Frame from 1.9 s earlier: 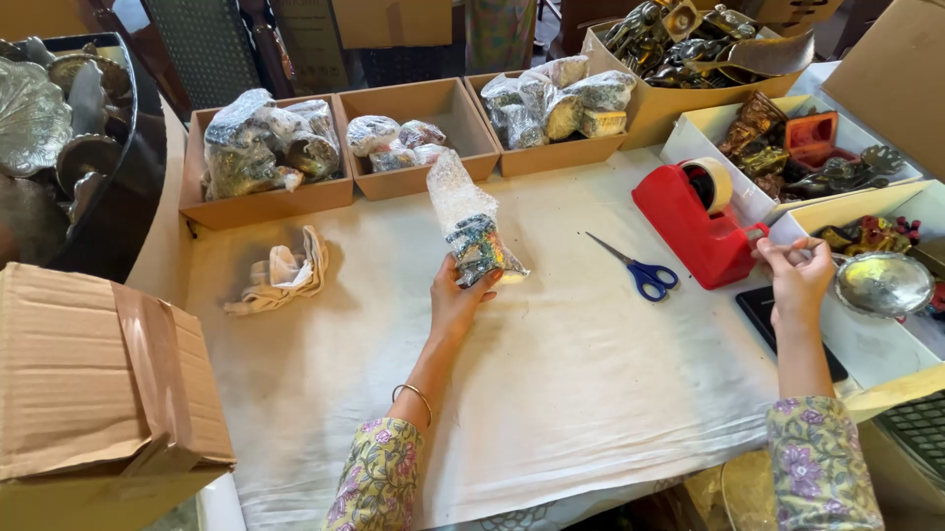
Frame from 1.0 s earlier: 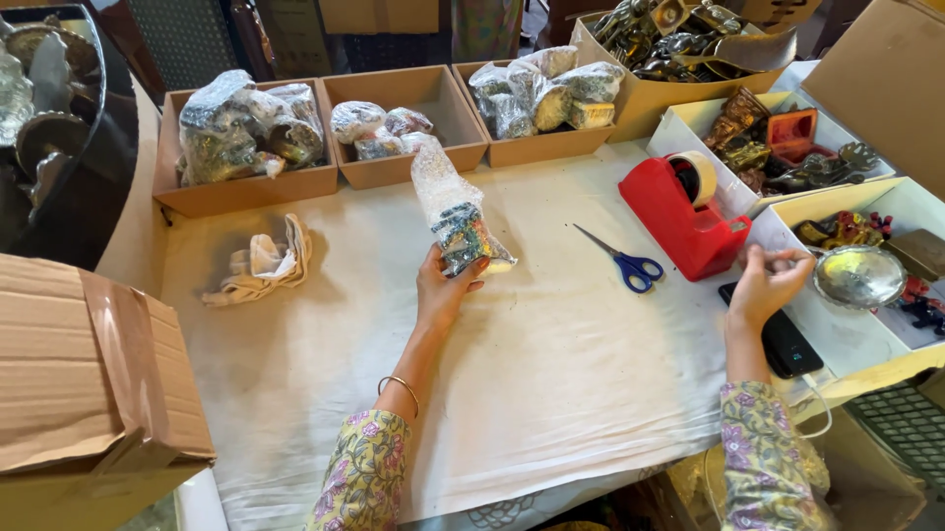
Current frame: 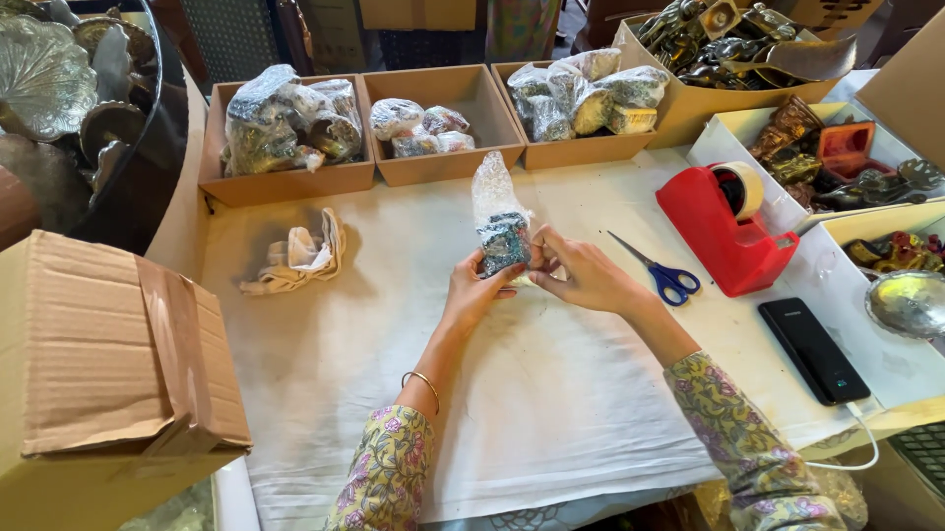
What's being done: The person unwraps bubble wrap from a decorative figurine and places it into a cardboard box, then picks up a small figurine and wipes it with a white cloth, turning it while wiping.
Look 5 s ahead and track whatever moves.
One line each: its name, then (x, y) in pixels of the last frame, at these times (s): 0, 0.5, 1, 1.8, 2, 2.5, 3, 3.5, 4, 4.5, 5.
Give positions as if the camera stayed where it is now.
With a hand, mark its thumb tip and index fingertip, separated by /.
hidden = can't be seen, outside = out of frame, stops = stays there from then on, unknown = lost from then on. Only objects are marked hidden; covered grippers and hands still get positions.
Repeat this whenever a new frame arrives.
left hand: (519, 266)/(513, 254) (520, 272)/(515, 261) (521, 274)/(516, 262) (522, 274)/(517, 263) (521, 273)/(516, 263) (521, 274)/(516, 262) (523, 276)/(520, 265) (518, 271)/(514, 257) (518, 275)/(515, 260) (518, 280)/(491, 241) (502, 228)/(496, 223)
right hand: (531, 276)/(537, 248) (528, 285)/(523, 256) (528, 284)/(516, 250) (540, 282)/(528, 255) (534, 286)/(526, 256) (538, 281)/(538, 261) (545, 268)/(563, 243) (534, 275)/(534, 240) (537, 267)/(532, 248) (528, 240)/(519, 242) (532, 250)/(526, 248)

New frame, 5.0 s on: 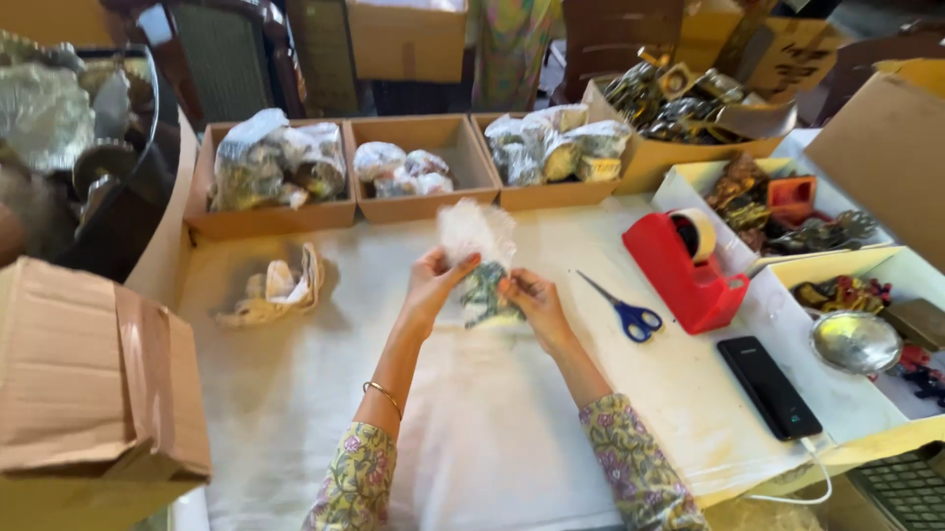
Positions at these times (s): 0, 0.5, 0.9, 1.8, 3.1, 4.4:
bubble-wrapped figurine: (481, 268) (477, 294) (483, 305) (482, 283) (493, 288) (521, 301)
left hand: (476, 260)/(471, 255) (411, 207)/(394, 180) (472, 257)/(474, 249) (495, 251)/(486, 244) (503, 255)/(504, 247) (504, 307)/(544, 290)
right hand: (505, 281)/(500, 279) (500, 296)/(494, 292) (499, 304)/(494, 306) (503, 281)/(505, 257) (516, 273)/(509, 265) (538, 277)/(531, 263)

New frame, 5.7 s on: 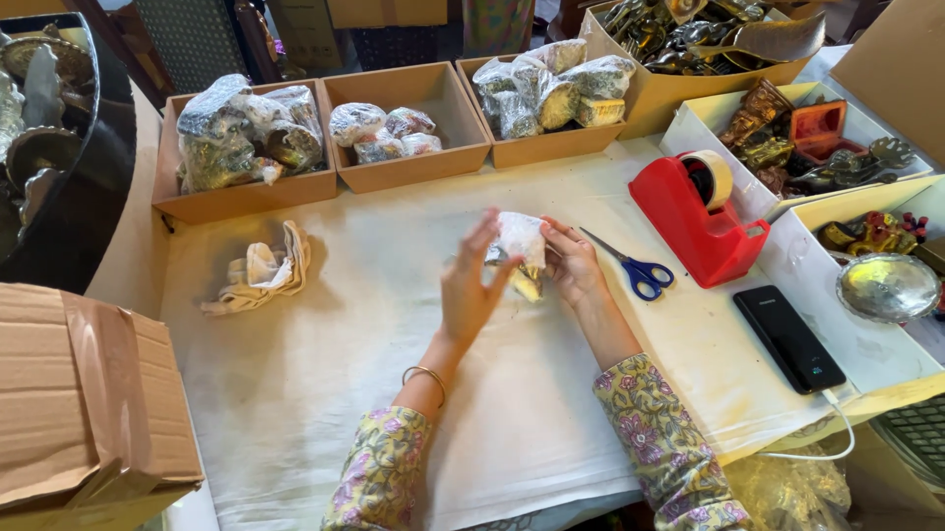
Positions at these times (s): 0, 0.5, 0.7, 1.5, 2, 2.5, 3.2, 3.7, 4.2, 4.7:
bubble-wrapped figurine: (520, 251) (513, 244) (521, 233) (530, 222) (509, 225) (507, 225) (510, 237) (499, 254) (494, 254) (498, 261)
left hand: (520, 256)/(496, 222) (505, 242)/(490, 231) (493, 234)/(478, 225) (509, 231)/(499, 223) (500, 233)/(494, 232) (496, 235)/(486, 237) (508, 240)/(456, 211) (504, 246)/(503, 240) (500, 246)/(471, 202) (494, 255)/(493, 227)
right hand: (544, 228)/(542, 220) (538, 223)/(541, 211) (546, 218)/(553, 206) (545, 220)/(561, 206) (513, 237)/(526, 221) (513, 238)/(527, 220) (527, 230)/(540, 216) (531, 229)/(532, 209) (504, 264)/(498, 232) (506, 272)/(500, 234)

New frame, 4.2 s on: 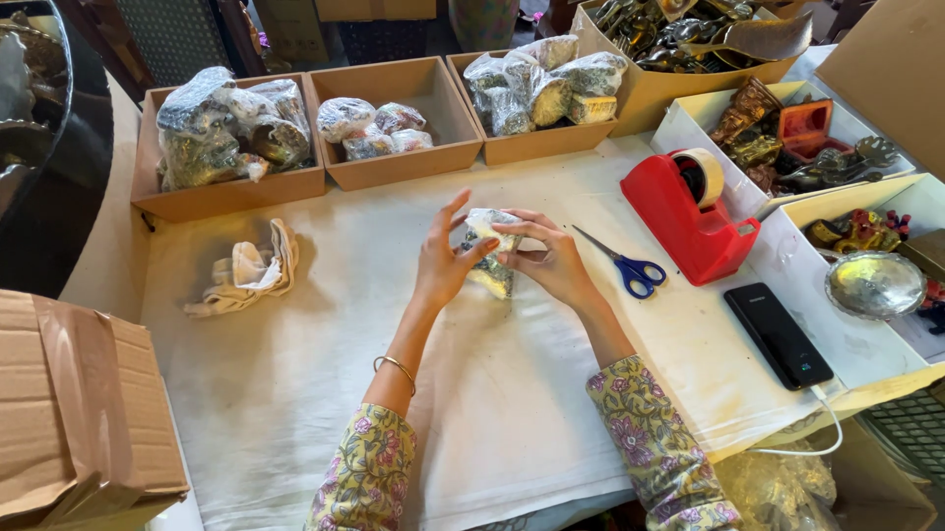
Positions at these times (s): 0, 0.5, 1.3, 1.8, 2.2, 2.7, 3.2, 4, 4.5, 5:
bubble-wrapped figurine: (490, 248) (495, 255) (495, 269) (495, 260) (500, 243) stops
left hand: (496, 240)/(468, 195) (491, 249)/(490, 220) (480, 249)/(486, 237) (482, 233)/(472, 232) (483, 211)/(485, 227) (484, 229)/(486, 231) (485, 236)/(488, 228) (485, 242)/(480, 219) (493, 247)/(490, 230) (494, 246)/(487, 226)
right hand: (500, 258)/(495, 225) (502, 266)/(496, 228) (501, 249)/(498, 233) (507, 238)/(507, 229) (514, 233)/(511, 226) (502, 244)/(499, 239) (498, 248)/(497, 243) (501, 244)/(495, 213) (504, 245)/(514, 207) (506, 245)/(511, 219)

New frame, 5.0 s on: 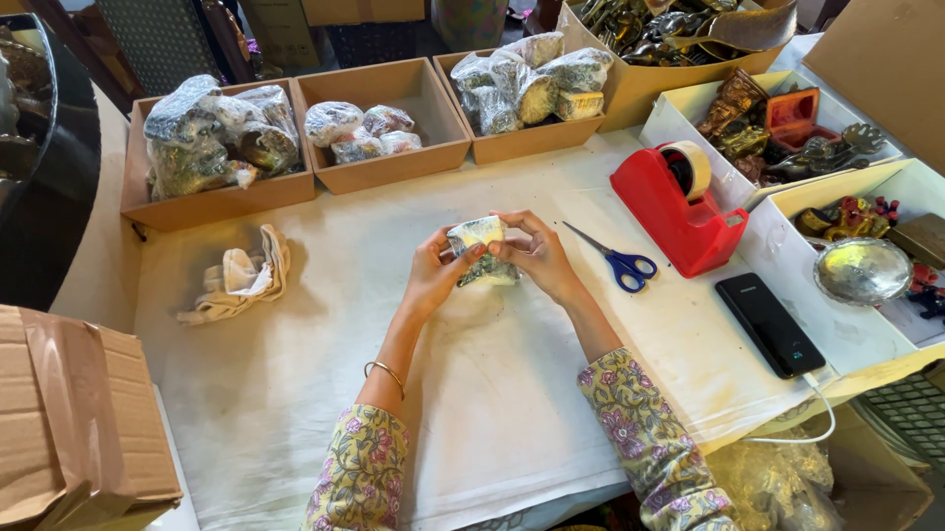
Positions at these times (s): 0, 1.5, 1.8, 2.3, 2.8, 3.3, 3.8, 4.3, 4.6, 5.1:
right hand: (492, 247)/(497, 221) (495, 231)/(503, 228) (495, 230)/(499, 229) (500, 231)/(498, 228) (496, 230)/(503, 225) (497, 235)/(495, 220) (629, 189)/(622, 188) (731, 230)/(752, 212) (719, 213)/(736, 205) (725, 213)/(740, 206)

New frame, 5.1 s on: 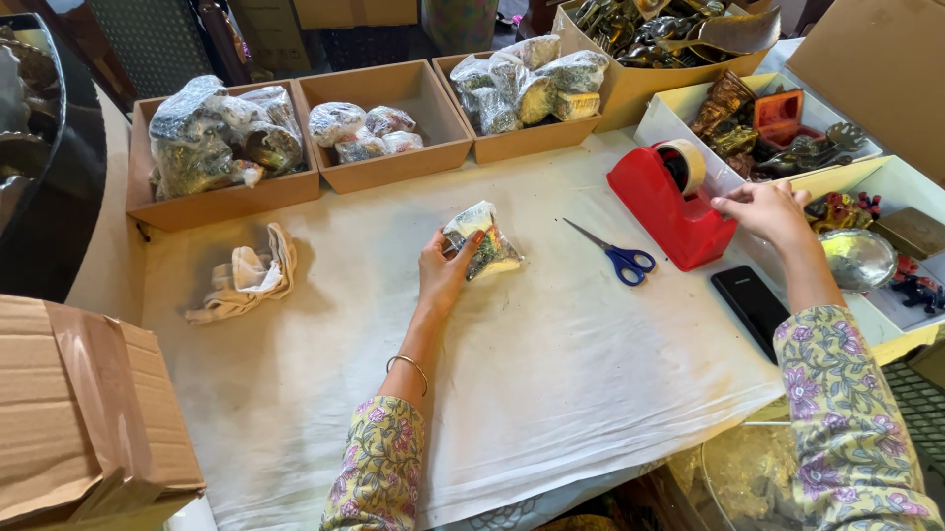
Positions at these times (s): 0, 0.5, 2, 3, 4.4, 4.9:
strip of clear tape: hidden (713, 194) (733, 209) (740, 229) (504, 227) (503, 225)
right hand: (713, 205)/(727, 199) (719, 201)/(726, 198) (747, 213)/(775, 207) (733, 226)/(759, 231) (497, 222)/(505, 217) (491, 221)/(509, 220)

